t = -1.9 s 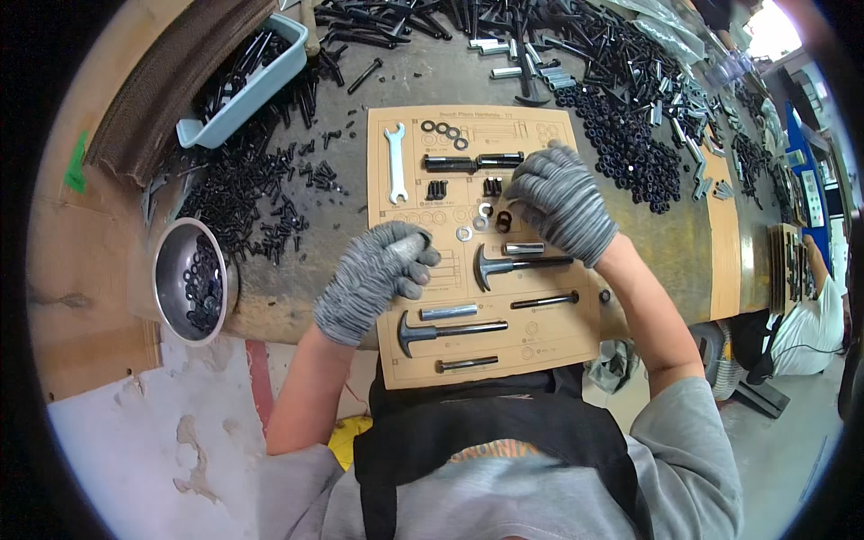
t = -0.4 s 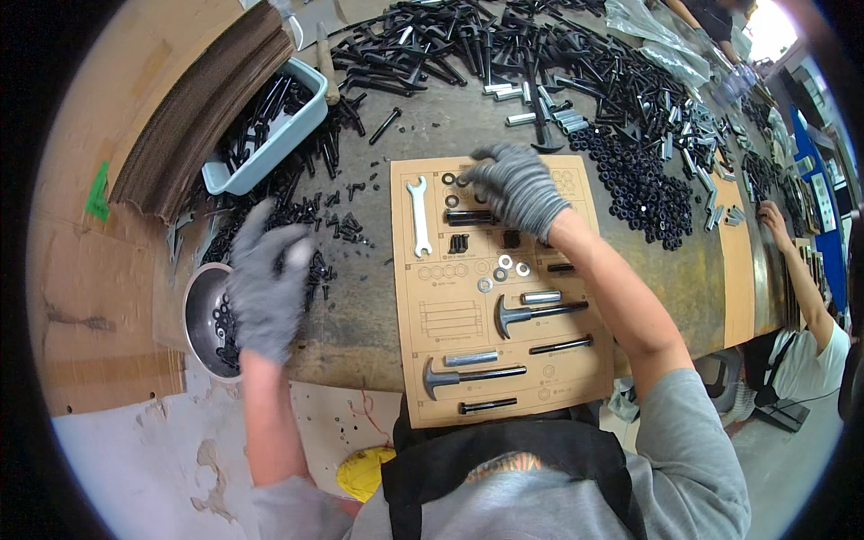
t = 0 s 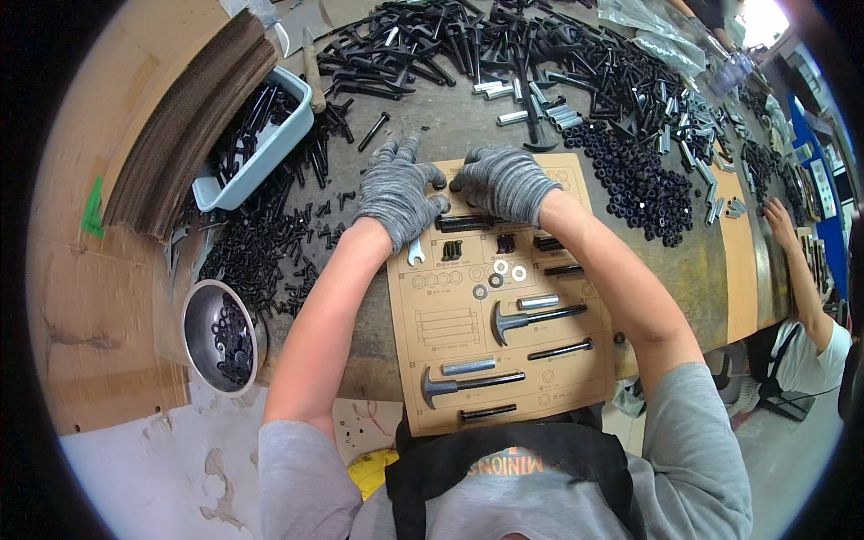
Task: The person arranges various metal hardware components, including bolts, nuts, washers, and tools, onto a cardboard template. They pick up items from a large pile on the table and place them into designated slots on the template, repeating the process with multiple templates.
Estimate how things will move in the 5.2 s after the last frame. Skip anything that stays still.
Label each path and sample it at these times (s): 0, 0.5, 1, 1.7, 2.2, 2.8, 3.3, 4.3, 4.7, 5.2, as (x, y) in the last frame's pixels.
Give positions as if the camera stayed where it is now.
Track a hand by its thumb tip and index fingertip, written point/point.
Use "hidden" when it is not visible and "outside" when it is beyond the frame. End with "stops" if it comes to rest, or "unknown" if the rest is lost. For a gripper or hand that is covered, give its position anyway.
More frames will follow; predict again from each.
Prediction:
left hand: (439, 202)/(435, 179) (438, 198)/(434, 184) (437, 189)/(431, 176) (472, 305)/(473, 280) (470, 293)/(472, 268) (502, 293)/(503, 268) (495, 286)/(500, 263) (380, 332)/(372, 309) (373, 333)/(377, 306) (594, 304)/(590, 278)
right hand: (470, 197)/(461, 184) (456, 190)/(458, 186) (456, 182)/(460, 180) (517, 298)/(511, 274) (504, 296)/(496, 271) (536, 293)/(533, 269) (532, 285)/(526, 258) (616, 336)/(619, 317) (608, 345)/(613, 315) (662, 247)/(669, 231)

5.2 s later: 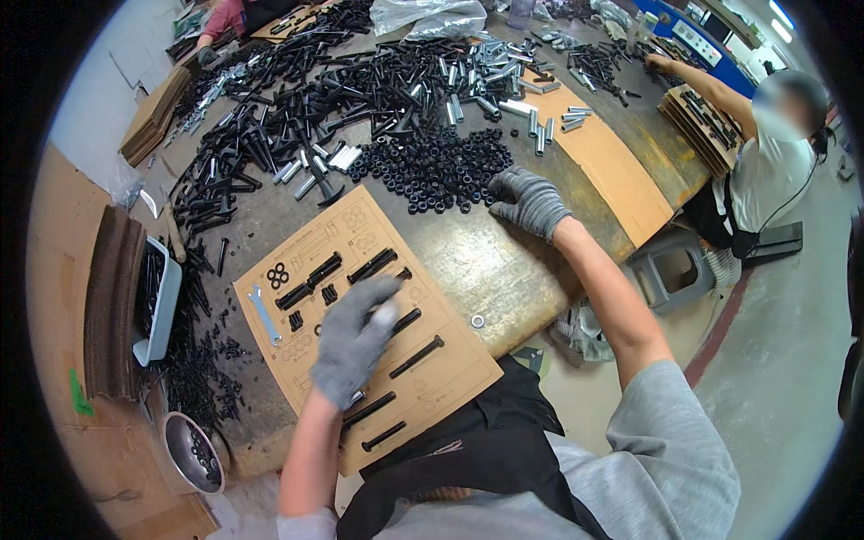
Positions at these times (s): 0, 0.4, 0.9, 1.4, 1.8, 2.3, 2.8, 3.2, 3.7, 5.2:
bunch of black nuts: hidden hidden (492, 235) (494, 244) (492, 244) (415, 227) (349, 215) stops
left hand: (393, 309)/(392, 287) (475, 242)/(475, 212) (490, 246)/(487, 223) (494, 255)/(489, 239) (495, 255)/(488, 235) (450, 213)/(447, 203) (352, 221)/(344, 211) (357, 234)/(352, 209) (358, 233)/(346, 214) (250, 389)/(245, 380)
right hand: (497, 205)/(497, 187) (504, 257)/(501, 244) (512, 211)/(510, 207) (509, 237)/(514, 232) (494, 200)/(501, 191) (515, 240)/(509, 231) (368, 211)/(372, 204) (369, 213)/(363, 204) (366, 220)/(364, 204) (408, 225)/(408, 214)

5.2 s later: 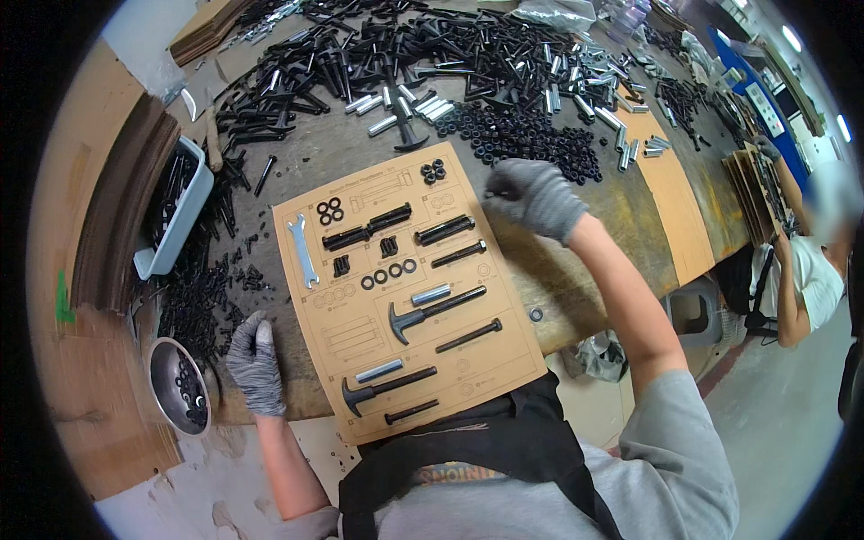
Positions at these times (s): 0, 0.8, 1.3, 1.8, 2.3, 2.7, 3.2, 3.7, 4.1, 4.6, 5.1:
pair of black nuts: (494, 194) (444, 200) stops
black nut: hidden hidden (506, 174) (493, 268) (485, 274) stops
black nut: hidden hidden hidden hidden (523, 198) (463, 365) stops
black nut: hidden hidden hidden hidden hidden hidden (554, 199) (471, 389) stops
left hand: (264, 327)/(261, 316) (269, 331)/(266, 322) (269, 328)/(267, 319) (268, 329)/(266, 319) (269, 328)/(266, 318) (272, 322)/(268, 311) (273, 322)/(269, 312) (276, 322)/(272, 310) (497, 248)/(493, 228) (531, 202)/(531, 191) (543, 216)/(542, 198)
right hand: (493, 198)/(495, 187) (497, 183)/(500, 175) (512, 193)/(511, 180) (496, 268)/(501, 258) (523, 218)/(521, 207) (466, 380)/(466, 365) (552, 200)/(562, 194) (472, 397)/(474, 372) (557, 203)/(563, 183) (557, 230)/(553, 222) (559, 206)/(565, 202)

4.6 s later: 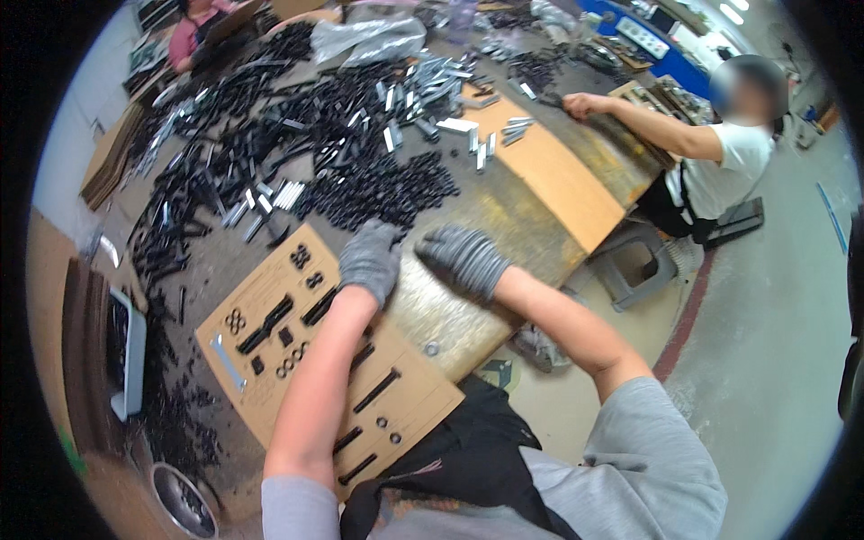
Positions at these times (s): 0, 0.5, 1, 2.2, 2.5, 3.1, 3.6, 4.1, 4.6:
silver washer: (305, 346) (305, 346) (305, 346) (305, 346) (305, 346) (305, 346) (342, 322) (356, 304) (356, 304)
pair of black nuts: hidden (416, 248) (412, 249) (270, 342) (266, 382) (268, 383) (265, 385) (263, 387) (260, 390)
pair of black nuts: hidden hidden (437, 215) (329, 321) (260, 389) stops
left hand: (398, 244)/(396, 233) (415, 251)/(409, 235) (413, 258)/(408, 234) (263, 358)/(258, 346) (261, 395)/(253, 386) (267, 397)/(259, 384) (291, 385)/(284, 370) (260, 413)/(253, 401) (340, 500)/(341, 497)
right hand: (431, 259)/(426, 252) (426, 236)/(432, 229) (434, 214)/(440, 206) (342, 317)/(337, 305) (276, 379)/(268, 371) (316, 328)/(306, 319) (329, 352)/(317, 337) (348, 265)/(340, 248) (316, 210)/(308, 202)

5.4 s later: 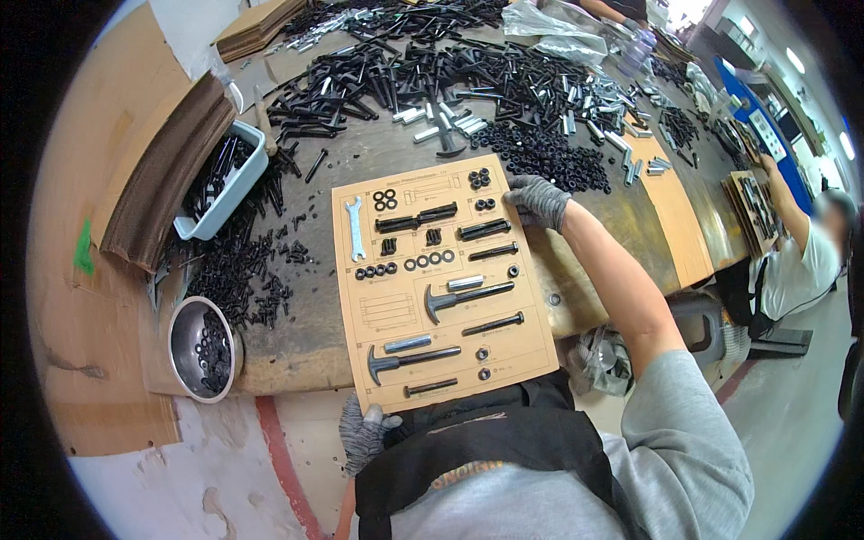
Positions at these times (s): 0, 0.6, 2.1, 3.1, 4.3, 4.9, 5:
cardboard hardware template: (437, 277) (506, 261) (683, 258) (693, 234) stops
small stack of cardboard templates: hidden hidden hidden (152, 135) (125, 161) (240, 145) (265, 112)
left hand: (375, 404)/(373, 388) (386, 377)/(379, 358) (633, 226)/(631, 219) (261, 149)/(260, 143) (145, 262)/(137, 253) (153, 282)/(181, 239) (191, 272)/(197, 219)
right hand: (502, 197)/(494, 187) (580, 204)/(573, 191) (720, 290)/(720, 282) (738, 267)/(740, 263) (135, 174)/(150, 174) (417, 215)/(398, 160) (457, 221)/(441, 150)

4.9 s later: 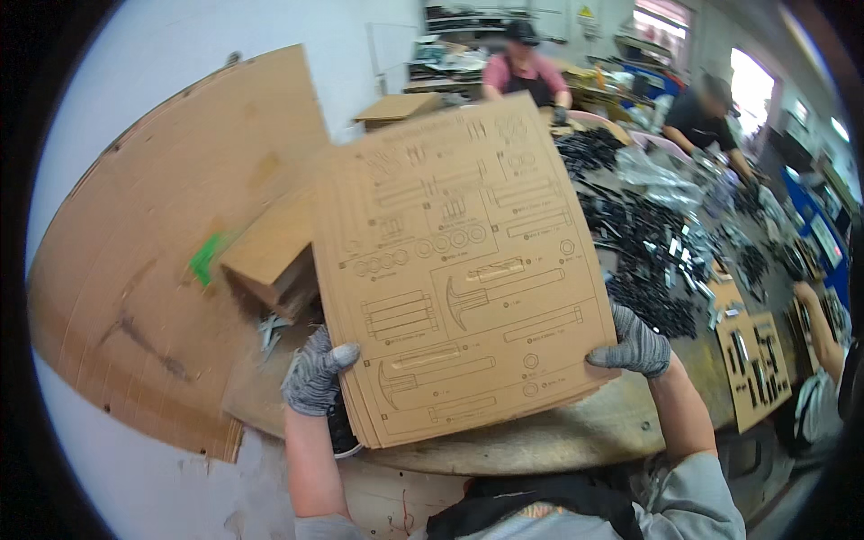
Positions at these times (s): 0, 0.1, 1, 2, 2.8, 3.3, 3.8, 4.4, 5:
small stack of cardboard templates: (459, 270) (485, 250) (557, 412) (555, 386) stops
black bolt: hidden hidden hidden hidden hidden (550, 329) (535, 349) (536, 347) (525, 347)
left hand: (327, 347)/(348, 314) (377, 354)/(373, 306) (488, 450)/(477, 439) (490, 405)/(470, 372) (570, 419)/(566, 384) (529, 347)/(524, 335) (521, 339)/(525, 324) (523, 342)/(519, 327) (519, 354)/(516, 338)
right hand: (587, 358)/(569, 312) (608, 364)/(598, 310) (623, 446)/(623, 424) (662, 283)/(661, 275) (662, 273)/(662, 271) (548, 344)/(546, 342) (547, 351)/(547, 344) (549, 350)/(553, 343) (592, 300)/(591, 290)

